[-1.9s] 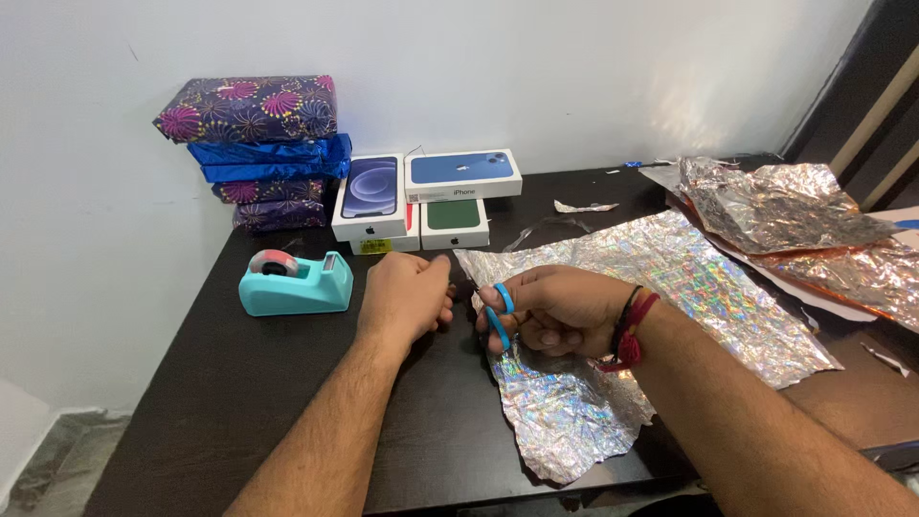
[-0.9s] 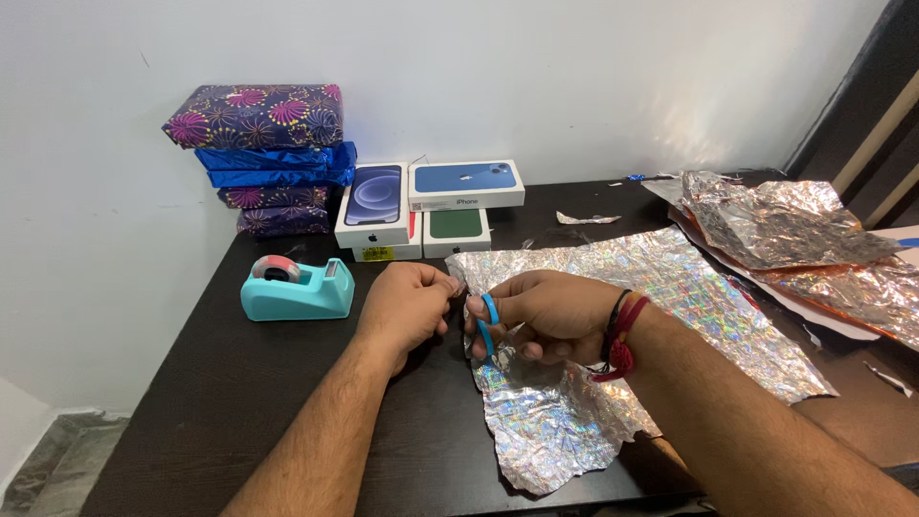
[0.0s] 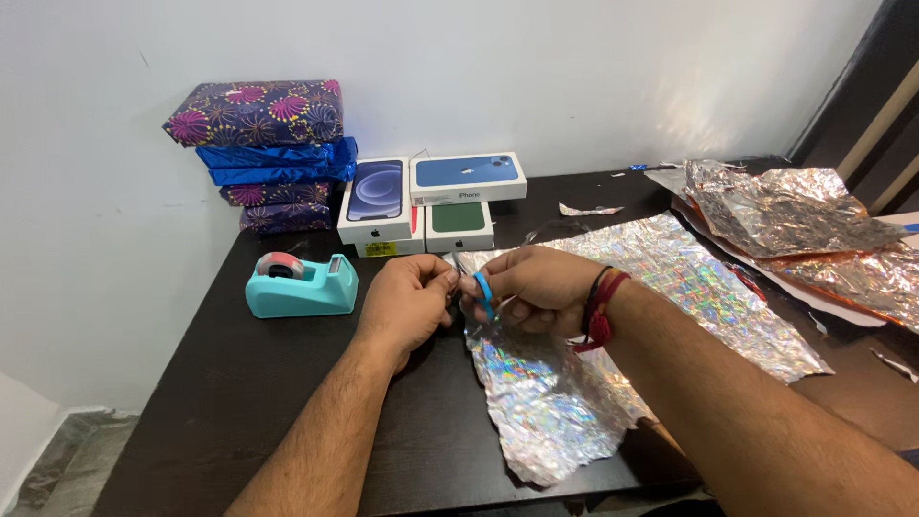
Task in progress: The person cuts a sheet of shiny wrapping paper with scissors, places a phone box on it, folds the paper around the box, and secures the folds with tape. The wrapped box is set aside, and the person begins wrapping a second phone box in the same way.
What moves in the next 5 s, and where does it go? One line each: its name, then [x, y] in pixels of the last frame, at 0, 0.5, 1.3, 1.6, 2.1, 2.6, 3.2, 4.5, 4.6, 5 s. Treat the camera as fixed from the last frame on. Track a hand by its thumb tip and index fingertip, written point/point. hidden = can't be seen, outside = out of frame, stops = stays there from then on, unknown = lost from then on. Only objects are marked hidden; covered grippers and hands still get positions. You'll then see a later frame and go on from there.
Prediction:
blue-handled scissors: [478, 287] [576, 249] [665, 238] [665, 234] [668, 228] [617, 245] [739, 266] [741, 281] stops
silver and red wrapping paper sheet: [625, 337] [598, 336] [598, 336] [598, 336] [598, 336] [592, 325] [585, 331] [563, 338] stops
small silver foil strip: hidden [440, 262] hidden hidden [528, 180] stops
left hand: [456, 273]/[465, 287] [440, 265]/[447, 274] [562, 197]/[546, 185] [531, 184]/[545, 187] [527, 206]/[545, 201] [472, 305]/[484, 269] [498, 330]/[473, 296] [483, 202]/[465, 150] [477, 210]/[460, 159] [479, 212]/[469, 141]
right hand: [463, 281]/[475, 297] [571, 249]/[573, 259] [651, 246]/[642, 244] [653, 240]/[643, 240] [657, 233]/[646, 232] [601, 248]/[592, 245] [730, 274]/[752, 259] [593, 274]/[590, 273] [600, 270]/[596, 267] [612, 265]/[606, 258]

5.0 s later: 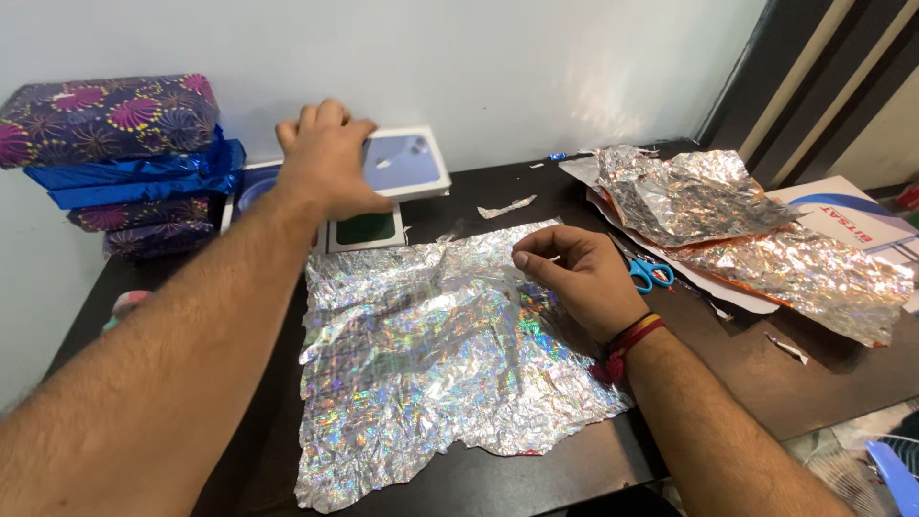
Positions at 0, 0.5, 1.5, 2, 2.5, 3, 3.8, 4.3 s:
blue iPhone box: [382, 165] [494, 271] [467, 319] [455, 321] [463, 354] [464, 322] [464, 352] [451, 346]
left hand: [388, 210]/[372, 131] [479, 309]/[488, 212] [390, 344]/[374, 310] [391, 343]/[372, 313] [375, 333]/[340, 303] [377, 337]/[362, 297] [377, 339]/[358, 288] [386, 338]/[356, 285]
right hand: [524, 262]/[519, 255] [513, 312]/[521, 207] [501, 344]/[489, 258] [467, 349]/[505, 287] [417, 348]/[480, 249] [447, 288]/[496, 213] [460, 339]/[476, 283] [402, 338]/[458, 232]

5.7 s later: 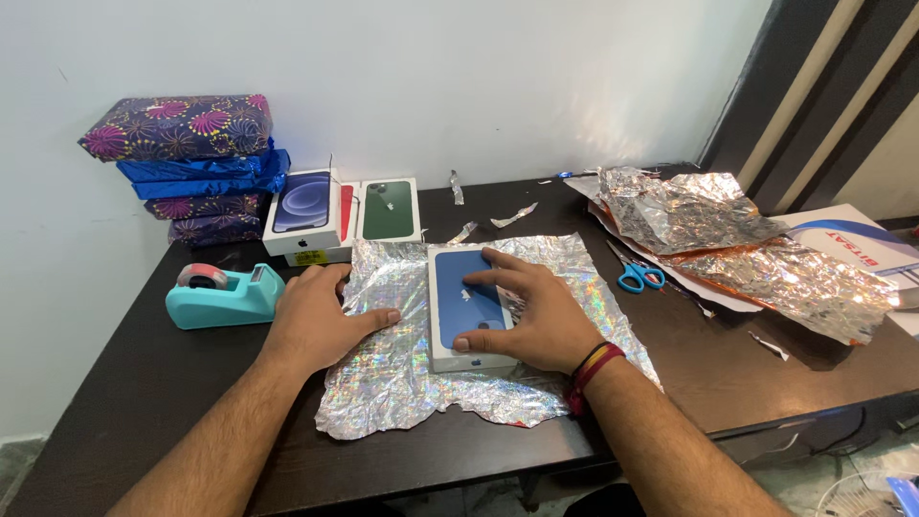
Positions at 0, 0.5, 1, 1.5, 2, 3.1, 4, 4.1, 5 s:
silver and red wrapping paper sheet: [477, 330] [478, 333] [478, 326] [510, 333] [514, 335] [518, 329] [489, 321] [488, 323] [492, 296]
left hand: [398, 321]/[352, 275] [366, 292]/[355, 295] [381, 284]/[375, 291] [478, 268]/[470, 272] [498, 306]/[493, 284] [479, 321]/[493, 294] [405, 263]/[428, 239] [343, 254]/[360, 235] [209, 249]/[231, 272]
right hand: [460, 353]/[468, 287] [466, 344]/[469, 280] [468, 339]/[472, 280] [478, 332]/[482, 256] [510, 298]/[507, 238] [514, 290]/[515, 247] [475, 243]/[475, 228] [431, 239]/[431, 229] [243, 275]/[258, 277]

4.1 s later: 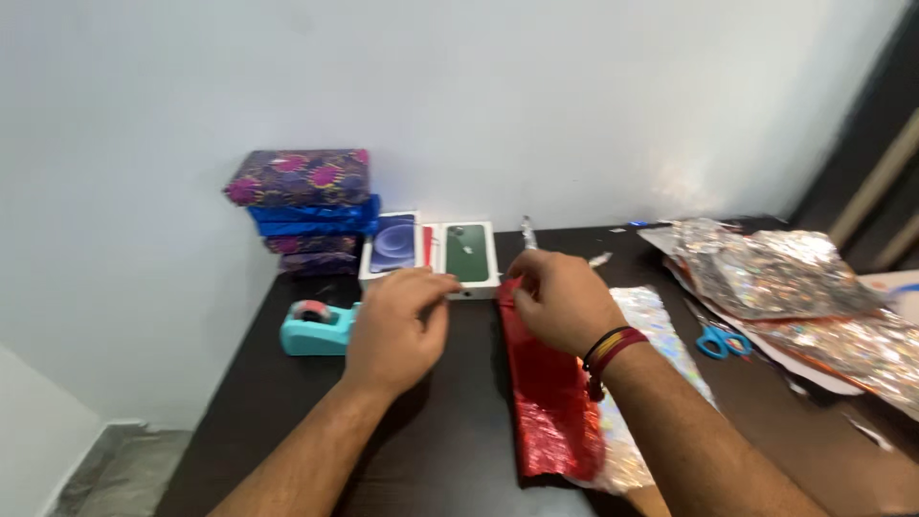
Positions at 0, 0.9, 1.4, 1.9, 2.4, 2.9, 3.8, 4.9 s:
silver and red wrapping paper sheet: [572, 381] [574, 352] [574, 352] [574, 352] [574, 352] [574, 352] [580, 385] [578, 382]
piece of clear tape: hidden hidden [341, 296] [370, 308] [383, 314] [561, 308] [566, 339] [570, 343]
left hand: [442, 302]/[457, 286] [321, 282]/[335, 301] [331, 289]/[335, 302] [361, 306]/[339, 306] [362, 309]/[339, 307] [383, 297]/[371, 269] [555, 380]/[556, 320] [557, 379]/[559, 345]
right hand: [518, 291]/[516, 279] [345, 306]/[356, 308] [350, 289]/[357, 296] [377, 297]/[384, 274] [384, 311]/[388, 284] [561, 298]/[552, 283] [570, 337]/[566, 306] [574, 346]/[597, 335]

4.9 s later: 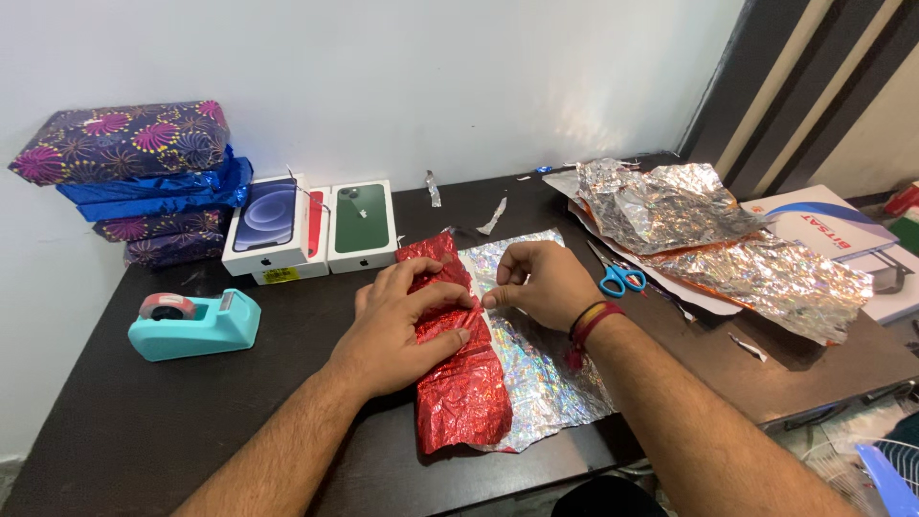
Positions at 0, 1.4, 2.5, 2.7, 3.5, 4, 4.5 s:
silver and red wrapping paper sheet: [488, 342] [521, 311] [494, 320] [503, 320] [504, 322] [518, 323] [490, 303]
left hand: [467, 342]/[467, 306] [514, 313]/[507, 299] [458, 359]/[469, 305] [456, 364]/[467, 338] [454, 352]/[453, 345] [451, 352]/[453, 340] [439, 343]/[442, 330]
right hand: [486, 304]/[508, 289] [563, 223]/[565, 220] [537, 329]/[528, 319] [537, 363]/[533, 353] [562, 362]/[565, 349] [641, 373]/[622, 345] [520, 340]/[513, 315]

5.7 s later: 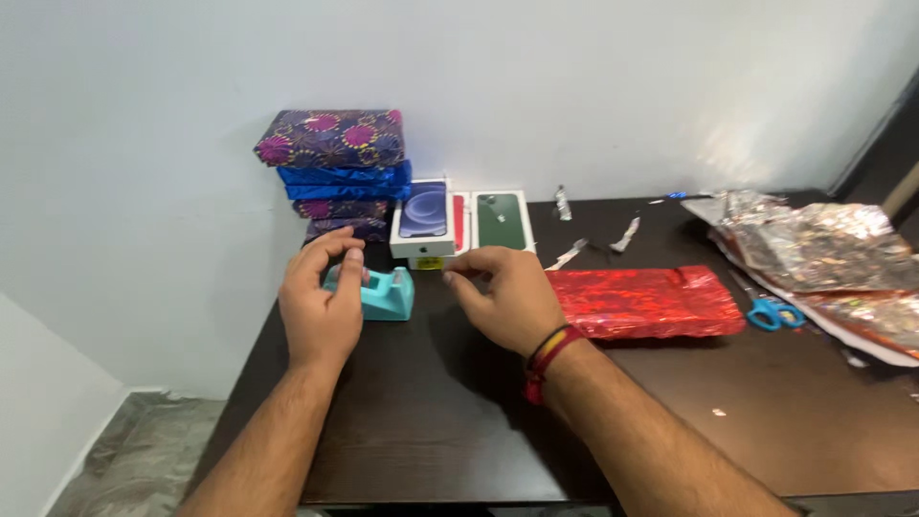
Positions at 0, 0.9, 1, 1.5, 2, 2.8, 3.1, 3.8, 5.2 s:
silver and red wrapping paper sheet: [625, 303] [625, 303] [625, 303] [625, 303] [625, 303] [625, 303] [625, 303] [643, 302] [599, 256]
piece of clear tape: hidden hidden hidden [393, 273] [408, 280] [582, 245] [665, 286] [668, 292] [601, 279]
left hand: [355, 253]/[356, 244] [362, 254]/[365, 264] [362, 255]/[367, 265] [379, 262]/[374, 256] [395, 272]/[383, 261] [381, 262]/[372, 254] [423, 274]/[420, 258] [606, 344]/[604, 294] [594, 291]/[549, 289]
right hand: [450, 276]/[448, 267] [383, 273]/[395, 276] [386, 272]/[395, 276] [396, 265]/[400, 252] [415, 276]/[423, 252] [587, 253]/[588, 227] [667, 296]/[677, 272] [671, 298]/[682, 272] [609, 272]/[633, 256]

